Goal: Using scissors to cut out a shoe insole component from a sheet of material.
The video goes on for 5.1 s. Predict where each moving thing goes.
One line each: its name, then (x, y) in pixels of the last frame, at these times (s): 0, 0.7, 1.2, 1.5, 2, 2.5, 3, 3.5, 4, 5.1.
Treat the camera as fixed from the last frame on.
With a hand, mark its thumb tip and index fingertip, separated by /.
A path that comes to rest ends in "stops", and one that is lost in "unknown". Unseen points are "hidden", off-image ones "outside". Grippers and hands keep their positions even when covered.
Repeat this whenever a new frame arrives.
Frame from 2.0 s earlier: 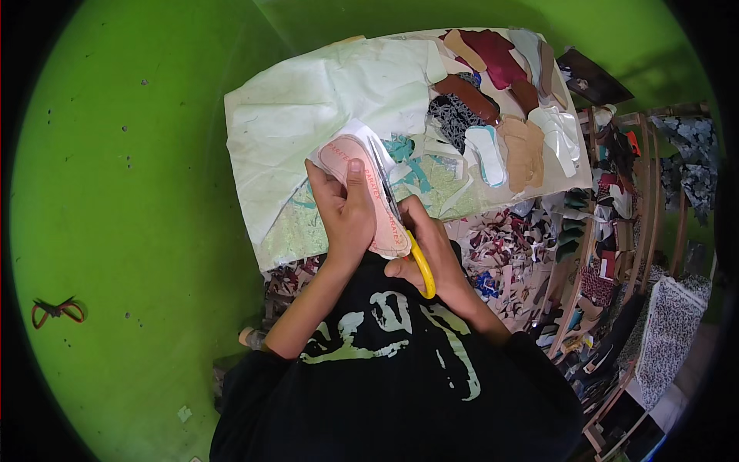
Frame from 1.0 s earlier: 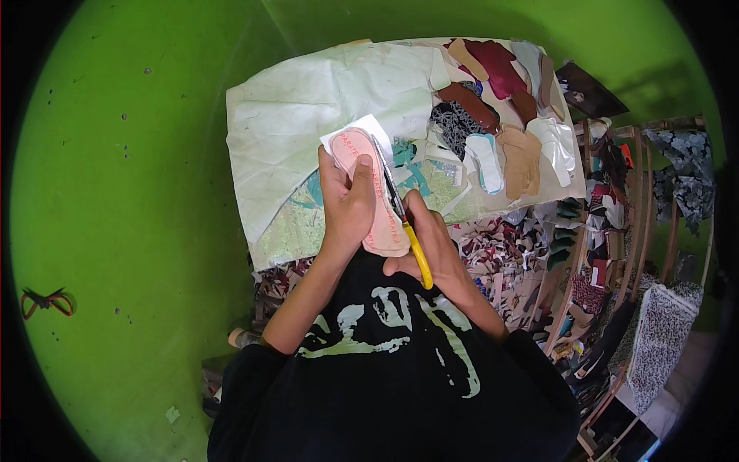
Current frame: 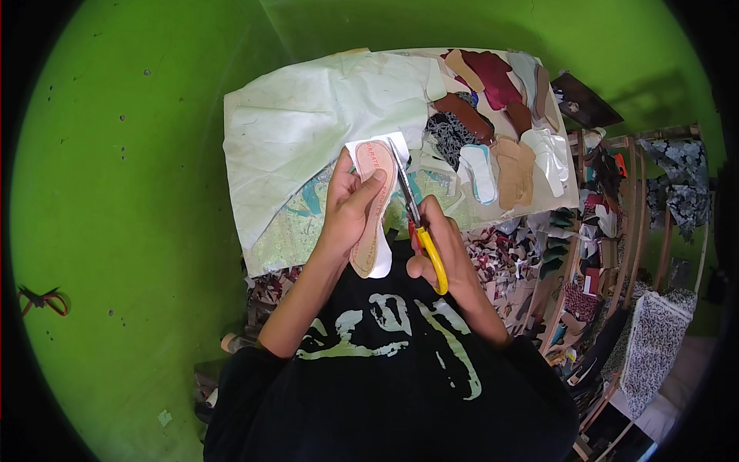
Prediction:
scissors with yellow and red handles: (417, 219) (423, 215) (424, 218) (432, 221) (438, 224) (439, 237) (437, 244) (439, 248) (421, 218) (409, 221)
pink insole template: (373, 208) (376, 214) (375, 216) (370, 222) (362, 235) (349, 251) (347, 262) (347, 269) (367, 226) (312, 165)
white and teal insole piece: (395, 148) (387, 149) (374, 150) (374, 151) (382, 165) (383, 186) (384, 207) hidden hidden (374, 196)
left hand: (383, 170)/(374, 141) (391, 179)/(393, 157) (388, 181)/(392, 159) (388, 188)/(392, 162) (388, 204)/(395, 176) (380, 223)/(392, 190) (378, 239)/(387, 218) (377, 257)/(387, 232) (377, 191)/(374, 169) (353, 194)/(320, 146)
right hand: (414, 280)/(425, 224) (427, 270)/(429, 220) (416, 272)/(433, 221) (427, 273)/(440, 223) (418, 286)/(442, 224) (420, 302)/(452, 228) (426, 307)/(456, 230) (430, 311)/(454, 236) (379, 256)/(399, 207) (382, 266)/(412, 226)

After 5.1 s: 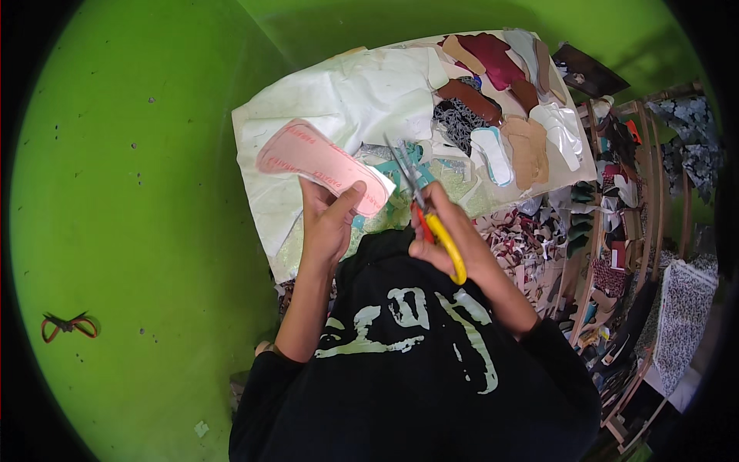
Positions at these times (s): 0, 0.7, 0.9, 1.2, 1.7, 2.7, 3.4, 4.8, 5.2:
scissors with yellow and red handles: (423, 208) (422, 217) (420, 222) (424, 218) (421, 227) (431, 222) (421, 224) (403, 195) (403, 195)
pink insole template: (321, 164) (312, 165) (318, 162) (311, 162) (322, 161) (324, 161) (317, 166) (295, 215) (283, 226)
white and teal insole piece: (386, 187) (372, 167) (370, 162) hidden hidden hidden hidden (269, 214) (265, 212)
left hand: (364, 188)/(327, 145) (351, 176)/(314, 152) (362, 178)/(325, 149) (354, 176)/(315, 147) (364, 184)/(325, 145) (368, 189)/(334, 148) (359, 180)/(317, 150) (321, 233)/(289, 201) (259, 209)/(271, 188)
right hand: (400, 254)/(427, 213) (401, 276)/(427, 217) (402, 274)/(429, 218) (405, 280)/(431, 215) (407, 290)/(425, 226) (408, 277)/(435, 223) (400, 273)/(427, 226) (317, 226)/(319, 218) (302, 244)/(304, 227)

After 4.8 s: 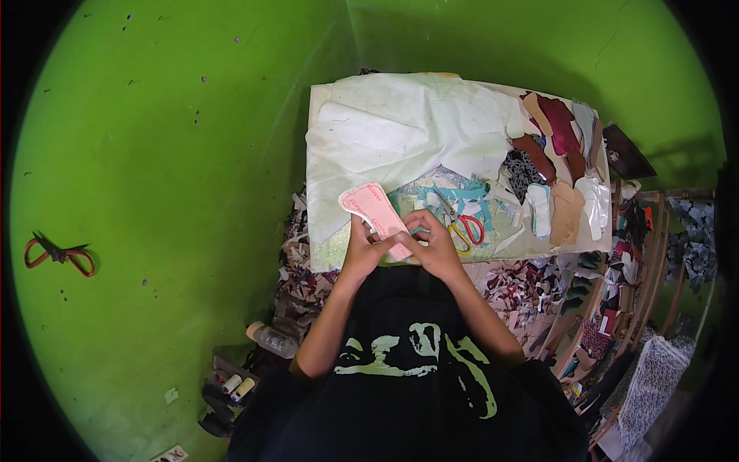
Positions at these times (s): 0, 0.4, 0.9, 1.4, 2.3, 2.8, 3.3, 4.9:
pink insole template: (378, 215) (364, 221) (366, 224) (381, 228) (396, 214) (405, 203) (399, 186) (405, 189)
white and teal insole piece: (351, 206) (346, 202) (339, 198) (360, 200) hidden hidden (369, 158) (392, 155)
left hand: (399, 239)/(371, 199) (347, 198)/(360, 181) (344, 191)/(366, 180) (372, 207)/(376, 200) (384, 188)/(392, 174) (391, 179)/(391, 160) (373, 152)/(391, 141) (371, 152)/(394, 142)
right hand: (401, 232)/(402, 225) (380, 245)/(384, 229) (381, 248)/(387, 240) (391, 251)/(397, 257) (402, 240)/(407, 245) (415, 229)/(415, 231) (412, 211)/(412, 212) (419, 215)/(418, 213)

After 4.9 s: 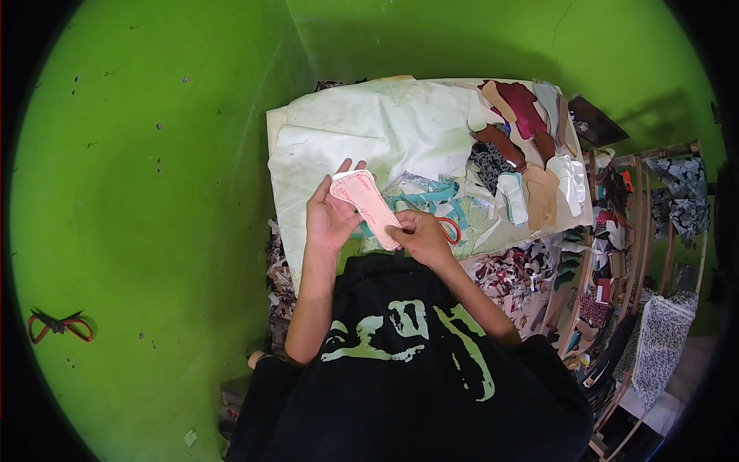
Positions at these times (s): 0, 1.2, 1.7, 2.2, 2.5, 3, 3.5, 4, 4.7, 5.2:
scissors with yellow and red handles: (446, 228) (446, 228) (429, 223) (433, 228) (452, 256) (438, 264) (440, 263) (445, 262) (438, 269) (395, 225)
pink insole template: (369, 207) (375, 202) (363, 204) (359, 219) (363, 240) (370, 252) (366, 263) (367, 262) (362, 266) (337, 231)
white and teal insole piece: (351, 176) (356, 168) (354, 165) (357, 169) (372, 197) (376, 214) (379, 228) (383, 238) (379, 249) (351, 264)
left hand: (329, 177)/(351, 161) (364, 182)/(374, 170) (353, 177)/(362, 166) (360, 188)/(361, 176) (374, 221)/(375, 205) (380, 236)/(380, 221) (382, 245)/(391, 229) (384, 255)/(397, 247) (372, 258)/(388, 252) (320, 212)/(333, 202)
right hand: (389, 230)/(388, 227) (391, 227)/(390, 224) (432, 240)/(440, 219) (434, 243)/(437, 222) (434, 294)/(447, 224) (430, 325)/(450, 247) (432, 325)/(450, 239) (445, 323)/(460, 246) (435, 318)/(444, 247) (397, 241)/(403, 224)

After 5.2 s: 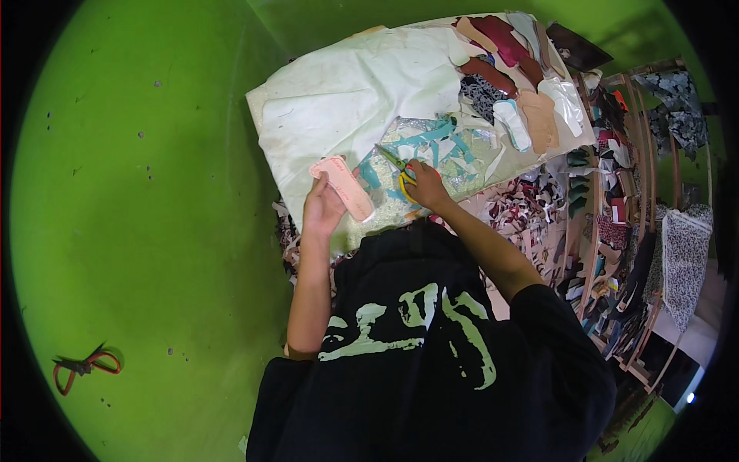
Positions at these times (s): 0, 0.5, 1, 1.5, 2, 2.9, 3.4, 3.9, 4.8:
scissors with yellow and red handles: (403, 171) (428, 176) stops
pink insole template: (345, 187) (362, 193) (374, 161) (374, 161) (374, 161) (374, 161) (374, 161) (375, 162) (409, 170)
white and teal insole piece: (367, 217) (361, 204) (355, 191) (444, 179) (513, 141) (518, 125) stops
left hand: (324, 170)/(336, 158) (321, 180)/(352, 168) (340, 182)/(357, 172) (420, 169)/(420, 167) (490, 125)/(491, 123) (478, 129)/(477, 123) (384, 193)/(382, 185) (304, 229)/(294, 229) (299, 212)/(308, 205)
right hand: (408, 188)/(411, 168) (373, 200)/(378, 196) (376, 211)/(380, 198) (461, 194)/(459, 193) (529, 163)/(534, 161) (512, 162)/(518, 154) (439, 181)/(441, 174) (386, 197)/(385, 174) (423, 187)/(425, 187)

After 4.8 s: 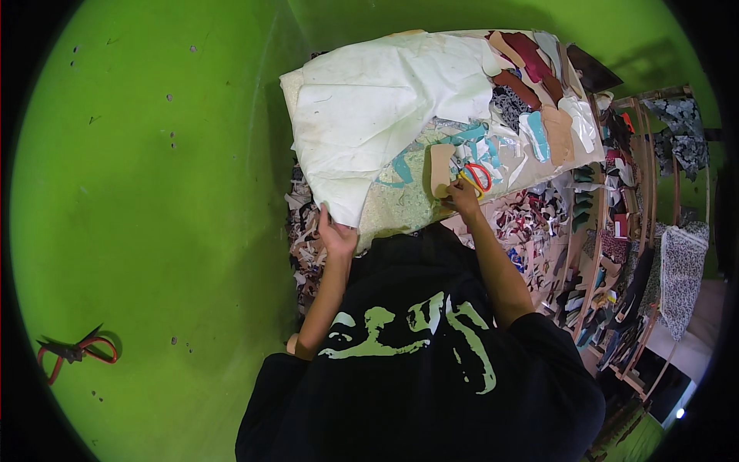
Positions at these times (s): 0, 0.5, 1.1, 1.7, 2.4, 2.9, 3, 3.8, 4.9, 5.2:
scissors with yellow and red handles: (468, 172) (468, 172) (468, 172) (468, 172) (479, 179) (445, 205) (438, 202) (429, 197) (416, 195) (414, 198)
pink insole template: (440, 170) (434, 164) (389, 212) (390, 211) (384, 208) (383, 208) (385, 211) (387, 209) (390, 214) (390, 215)
large white sheet of material: (375, 100) (373, 104) (375, 115) (378, 117) (370, 112) (376, 120) (371, 119) stops
left hand: (327, 202)/(334, 197) (367, 209)/(374, 209) (367, 232)/(378, 222) (385, 229)/(386, 226) (383, 228)/(378, 229) (379, 231)/(373, 230) (380, 232)/(375, 231) (383, 232)/(379, 230) (386, 234)/(380, 231) (388, 236)/(381, 233)
right hand: (449, 188)/(450, 188) (428, 194)/(425, 193) (394, 235)/(388, 230) (443, 202)/(441, 189) (481, 195)/(474, 173) (445, 196)/(444, 213) (437, 194)/(439, 209) (424, 189)/(434, 199) (408, 187)/(427, 194) (405, 189)/(426, 202)

